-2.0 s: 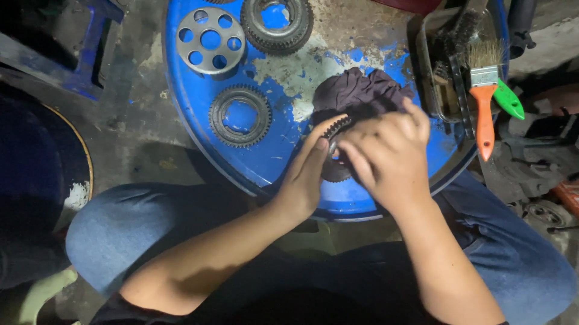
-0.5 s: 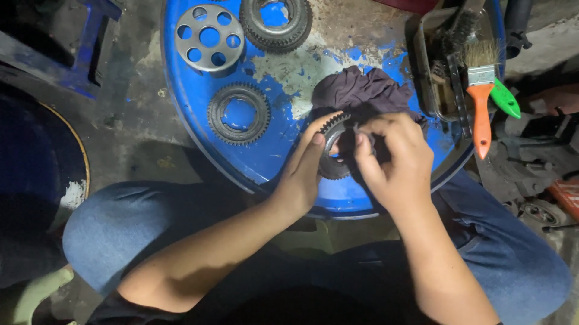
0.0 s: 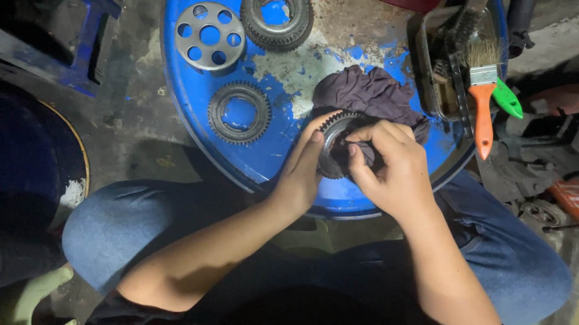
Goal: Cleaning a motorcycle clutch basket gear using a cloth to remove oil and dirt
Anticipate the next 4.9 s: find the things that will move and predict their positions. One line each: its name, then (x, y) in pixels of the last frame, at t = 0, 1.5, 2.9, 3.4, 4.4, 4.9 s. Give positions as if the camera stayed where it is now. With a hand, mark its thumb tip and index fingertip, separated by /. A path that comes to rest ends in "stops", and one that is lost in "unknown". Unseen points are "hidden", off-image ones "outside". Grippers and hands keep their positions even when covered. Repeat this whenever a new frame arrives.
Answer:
right hand: (353, 145)/(350, 144) (338, 148)/(335, 145) (352, 134)/(347, 126) (370, 148)/(369, 142) (345, 139)/(341, 135) (341, 181)/(339, 177)

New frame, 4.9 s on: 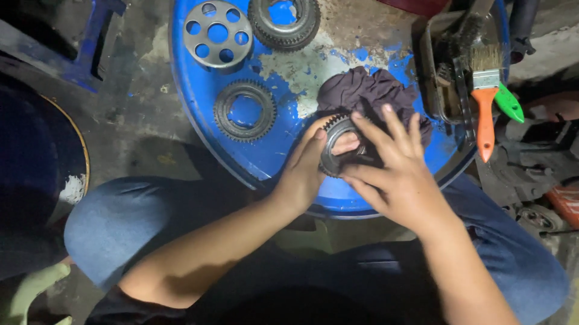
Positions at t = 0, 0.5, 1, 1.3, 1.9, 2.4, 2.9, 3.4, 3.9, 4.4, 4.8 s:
right hand: (345, 181)/(343, 177) (362, 173)/(358, 172) (367, 162)/(369, 158) (350, 176)/(346, 177) (358, 177)/(357, 173) (340, 176)/(336, 175) (375, 137)/(377, 138) (373, 160)/(376, 152) (376, 139)/(379, 134) (347, 129)/(353, 126) (333, 144)/(336, 141)

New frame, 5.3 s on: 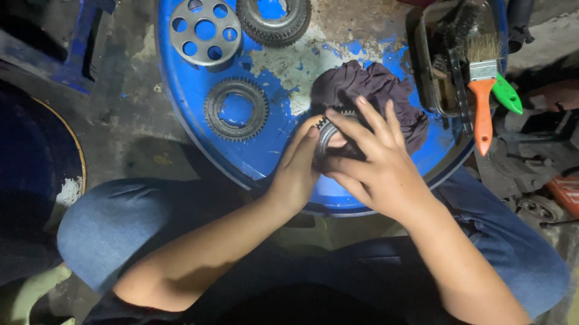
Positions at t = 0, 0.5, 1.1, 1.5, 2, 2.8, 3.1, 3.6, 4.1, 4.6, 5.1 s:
dark purple cloth: (368, 94) (359, 93) (349, 92) (358, 93) (363, 94) (362, 92) (355, 89) (344, 90) (341, 92) (356, 86) (346, 88)
right hand: (325, 172)/(327, 169) (368, 143)/(369, 139) (336, 127)/(338, 125) (367, 139)/(368, 137) (360, 163)/(361, 161) (364, 153)/(367, 152) (363, 127)/(366, 127) (331, 122)/(338, 116) (336, 120)/(339, 119) (344, 124)/(343, 122) (331, 135)/(332, 131)

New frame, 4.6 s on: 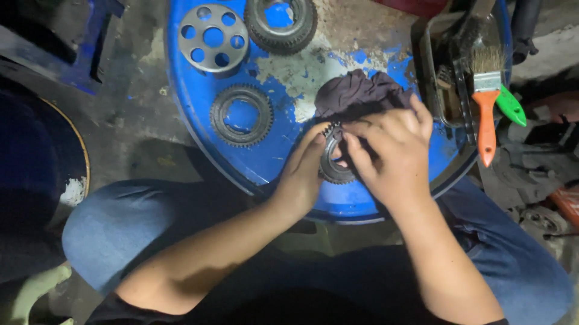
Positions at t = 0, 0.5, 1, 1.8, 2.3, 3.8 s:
dark purple cloth: (360, 96) (350, 98) (351, 100) (349, 99) (351, 97) (346, 97)
left hand: (320, 136)/(340, 127) (314, 139)/(332, 123) (318, 137)/(330, 121) (313, 136)/(328, 121) (316, 136)/(334, 123) (318, 136)/(334, 121)
right hand: (347, 133)/(346, 131) (334, 144)/(335, 140) (330, 146)/(332, 141) (333, 138)/(335, 138) (356, 127)/(364, 130) (341, 119)/(342, 121)

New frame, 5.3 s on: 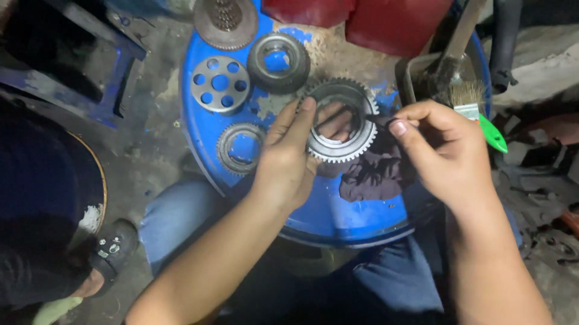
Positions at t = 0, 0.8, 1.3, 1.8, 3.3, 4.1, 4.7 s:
dark steel ring gear: (339, 121) (318, 123) (320, 115) (327, 122) (342, 127) (322, 121) (348, 128)
dark purple cloth: (374, 170) (360, 159) (358, 146) (362, 153) (378, 120) (365, 132) (354, 153)
left hand: (312, 104)/(325, 97) (276, 120)/(318, 104) (283, 105)/(329, 92) (290, 102)/(340, 82) (311, 122)/(360, 96) (281, 95)/(332, 81) (324, 123)/(372, 108)
right hand: (397, 123)/(396, 127) (361, 126)/(369, 126) (346, 150)/(347, 140) (349, 147)/(360, 150) (331, 159)/(334, 159) (348, 150)/(359, 154) (356, 143)/(358, 144)

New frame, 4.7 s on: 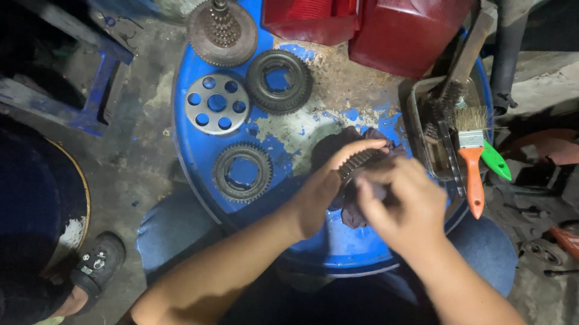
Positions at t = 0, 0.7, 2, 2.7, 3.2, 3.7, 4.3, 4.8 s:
dark steel ring gear: (356, 172) (353, 172) (353, 168) (346, 170) (338, 167) (340, 165) (317, 147) (312, 143)
dark purple cloth: (360, 191) (365, 194) (363, 192) (362, 203) (359, 200) (358, 200) (366, 171) (358, 184)
left hand: (334, 173)/(379, 145) (335, 167)/(374, 141) (338, 165)/(374, 140) (320, 160)/(366, 132) (306, 146)/(355, 125) (310, 145)/(355, 121) (266, 122)/(324, 102) (257, 118)/(318, 99)
right hand: (362, 181)/(364, 181) (373, 169)/(373, 167) (374, 160)/(377, 160) (354, 176)/(348, 169) (368, 166)/(354, 150) (368, 169)/(352, 150) (359, 188)/(337, 174) (364, 179)/(339, 158)

